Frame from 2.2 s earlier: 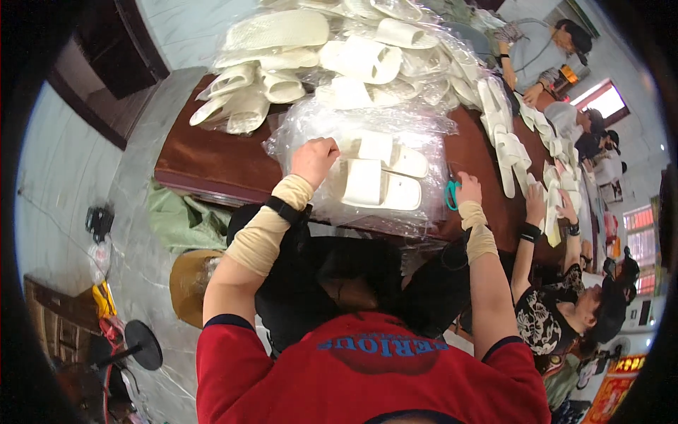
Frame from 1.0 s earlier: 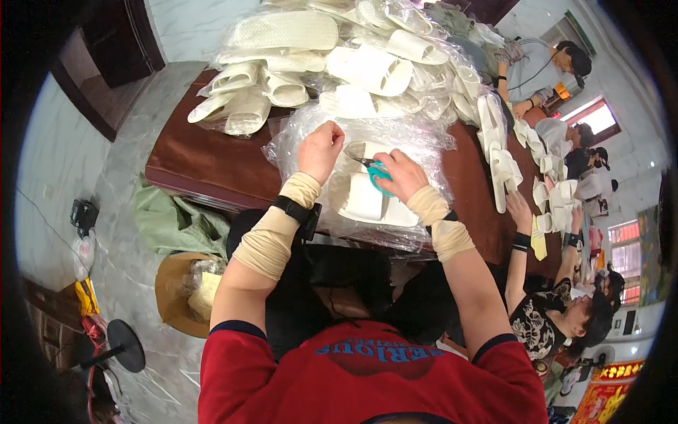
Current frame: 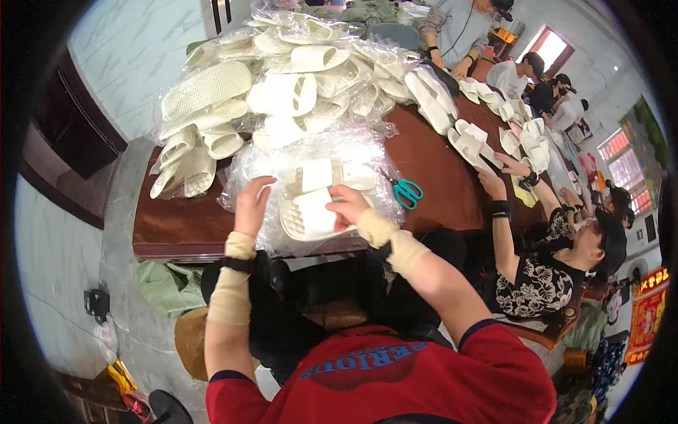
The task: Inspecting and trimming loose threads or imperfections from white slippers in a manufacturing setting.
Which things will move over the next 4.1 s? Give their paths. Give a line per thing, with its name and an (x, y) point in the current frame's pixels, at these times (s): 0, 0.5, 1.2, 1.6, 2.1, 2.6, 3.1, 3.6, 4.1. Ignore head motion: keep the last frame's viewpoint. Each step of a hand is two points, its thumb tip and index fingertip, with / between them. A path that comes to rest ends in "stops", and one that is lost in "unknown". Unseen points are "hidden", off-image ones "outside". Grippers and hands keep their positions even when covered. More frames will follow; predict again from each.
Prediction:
white slipper: (320, 215) (388, 177) (345, 177) (456, 138) hidden hidden hidden (454, 156) (454, 156)
white slipper: (328, 176) (328, 176) (324, 174) (450, 125) hidden hidden hidden (454, 154) (454, 154)
white slipper: (427, 101) (427, 101) (427, 101) (427, 101) (424, 88) (444, 132) (315, 134) (320, 207) (322, 211)
white slipper: (436, 93) (436, 93) (436, 93) (436, 93) (434, 86) (455, 101) (329, 119) (314, 168) (311, 169)
clear plastic bag: (431, 96) (431, 96) (431, 96) (431, 96) (427, 85) (449, 108) (330, 127) (326, 189) (319, 192)
left hand: (267, 189)/(272, 180) (288, 195)/(282, 178) (284, 195)/(272, 175) (286, 197)/(276, 178) (287, 203)/(278, 182) (287, 199)/(280, 178) (282, 195)/(276, 178) stops
right hand: (324, 205)/(325, 196) (399, 198)/(397, 184) (367, 190)/(357, 182) (452, 145)/(451, 136) (416, 103)/(416, 101) (473, 59)/(469, 58) (419, 129)/(412, 121) (397, 187)/(393, 187) (364, 168)/(362, 177)

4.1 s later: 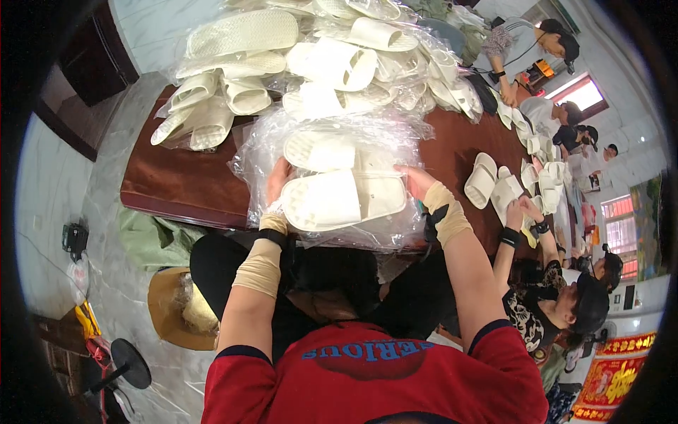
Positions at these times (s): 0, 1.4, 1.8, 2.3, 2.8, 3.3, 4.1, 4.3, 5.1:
teal-handled scissors: (425, 204) (425, 204) (425, 204) (425, 204) (420, 196) (445, 188) (429, 179) (429, 199) (442, 205)
white slipper: (341, 200) (442, 220) (422, 194) (358, 210) (358, 210) (358, 210) (358, 210) (358, 210) (396, 230)
white slipper: (339, 152) (447, 174) (452, 128) (366, 161) stops
left hand: (298, 168)/(294, 156) (289, 170)/(291, 146) (289, 170)/(290, 146) (287, 169)/(288, 145) (323, 180)/(316, 175) (320, 141)/(318, 142) (213, 135)/(215, 132) (132, 231)/(134, 229) (316, 177)/(313, 150)
right hand: (393, 164)/(386, 172) (482, 199)/(481, 200) (483, 187)/(477, 178) (428, 180)/(430, 177) (424, 199)/(429, 187) (432, 190)/(445, 178) (425, 178)/(432, 167) (430, 196)/(436, 188) (406, 213)/(410, 201)

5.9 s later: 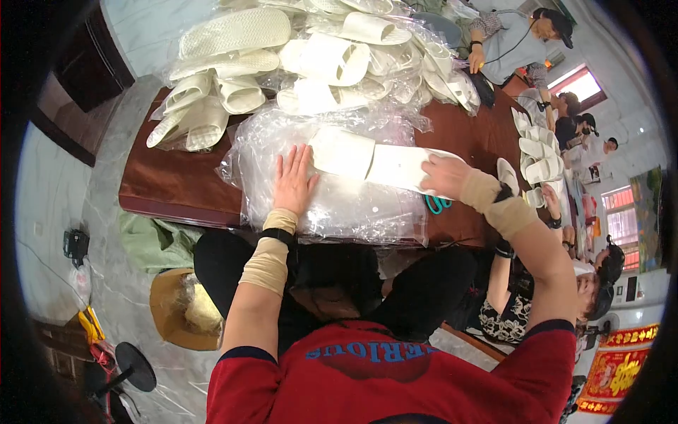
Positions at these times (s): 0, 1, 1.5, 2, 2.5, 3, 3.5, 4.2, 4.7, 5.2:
white slipper: (394, 167) (483, 163) stops
white slipper: (355, 155) (483, 161) stops
white slipper: (325, 59) (325, 59) (325, 59) (343, 151) (353, 190) (336, 190) (322, 191) (326, 196) (330, 197) (352, 198)
white slipper: hidden hidden (316, 62) (308, 118) (324, 127) (330, 135) (335, 141) (343, 148) (325, 146) (357, 147)
clear plastic bag: (327, 61) (327, 61) (334, 75) (329, 131) (338, 168) (336, 169) (334, 171) (331, 176) (329, 175) (334, 173)
left hand: (315, 176)/(308, 146) (311, 177)/(305, 150) (312, 178)/(307, 152) (311, 182)/(313, 162) (316, 176)/(310, 158) unknown
right hand: (434, 190)/(428, 186) (466, 129)/(465, 119) (376, 81)/(381, 74) (350, 122)/(358, 105) (389, 119)/(396, 118) (406, 166)/(399, 164) (401, 160)/(397, 152) (387, 170)/(389, 168) (377, 168)/(374, 162) (397, 178)/(398, 170)

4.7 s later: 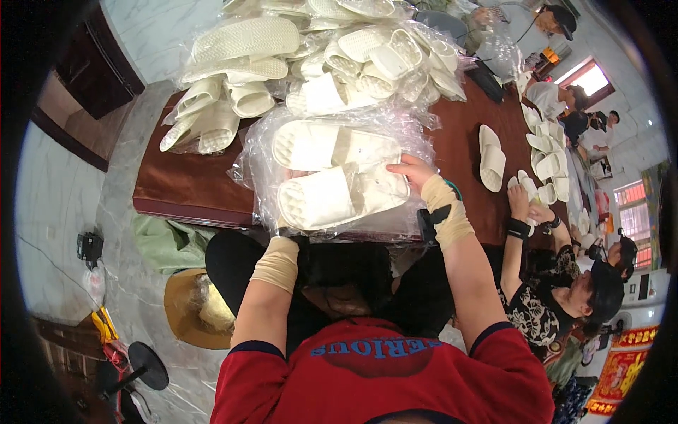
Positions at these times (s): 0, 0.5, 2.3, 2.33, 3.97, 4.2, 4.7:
teal-handled scissors: (453, 190) (453, 190) (453, 190) (453, 190) (447, 191) (458, 192) (390, 191)
white slipper: (341, 196) (362, 196) (471, 144) (459, 140) (370, 199) (370, 201) (358, 205)
white slipper: (335, 146) (366, 146) (490, 92) (479, 84) (361, 144) stops
right hand: (387, 167)/(383, 161) (407, 177)/(408, 168) (533, 145)/(531, 144) (522, 142)/(520, 140) (443, 196)/(453, 181) (451, 190)/(460, 177) (393, 199)/(395, 171)

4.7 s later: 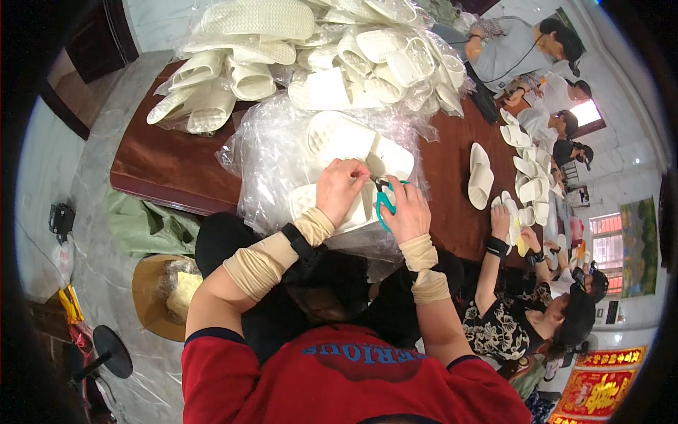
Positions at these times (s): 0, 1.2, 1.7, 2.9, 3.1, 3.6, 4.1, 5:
teal-handled scissors: (383, 198) (426, 206) (432, 206) stops
white slipper: (344, 207) (353, 191) (346, 198) (378, 169) (435, 150) (449, 144) stops
white slipper: (360, 146) (360, 146) (360, 146) (368, 130) (444, 133) (449, 141) stops
left hand: (366, 177)/(364, 175) (152, 283)/(147, 286) (279, 169)/(279, 147) (306, 166)/(302, 139) (306, 168)/(305, 144) stops
right hand: (385, 206)/(392, 178) (428, 191)/(434, 182) (358, 198)/(362, 185) (406, 183)/(408, 175) (457, 161)/(464, 150) (583, 356)/(590, 349) (570, 371)/(564, 370) (584, 358)/(581, 357)

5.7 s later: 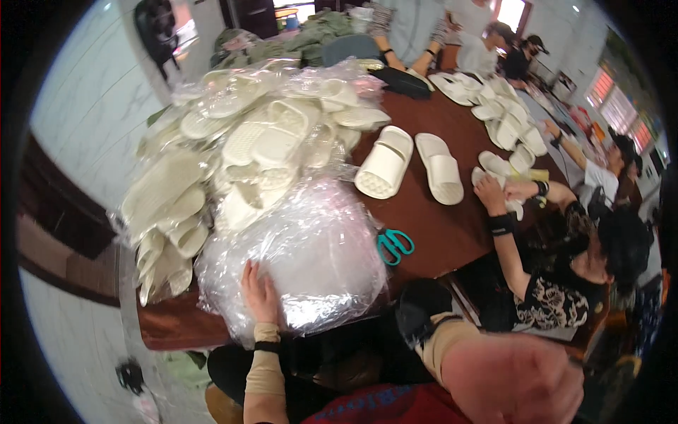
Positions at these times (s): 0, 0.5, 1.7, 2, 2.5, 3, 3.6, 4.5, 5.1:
white slipper: (282, 136) (277, 126) (300, 228) (283, 228) (295, 227) (318, 255) (320, 238) (245, 287) (333, 230)
white slipper: (250, 140) (252, 137) (291, 263) (285, 263) (291, 249) (326, 279) (325, 267) (237, 309) (331, 245)
clear plastic bag: (267, 138) (266, 133) (293, 248) (282, 252) (277, 255) (262, 281) (269, 300) (297, 282) (297, 282)
left hand: (266, 280)/(256, 265) (272, 277)/(262, 262) (271, 275)/(263, 267) (274, 275)/(265, 266) (272, 273)/(266, 265) (231, 269)/(237, 249) (242, 317)/(232, 298) (263, 285)/(246, 269) (247, 283)/(234, 269)
right hand: outside (280, 160)/(270, 144) (349, 260)/(344, 224) (338, 269)/(323, 233) (334, 248)/(323, 226) (356, 253)/(345, 238) (368, 239)/(351, 228) (298, 325)/(294, 293) (351, 253)/(359, 236)

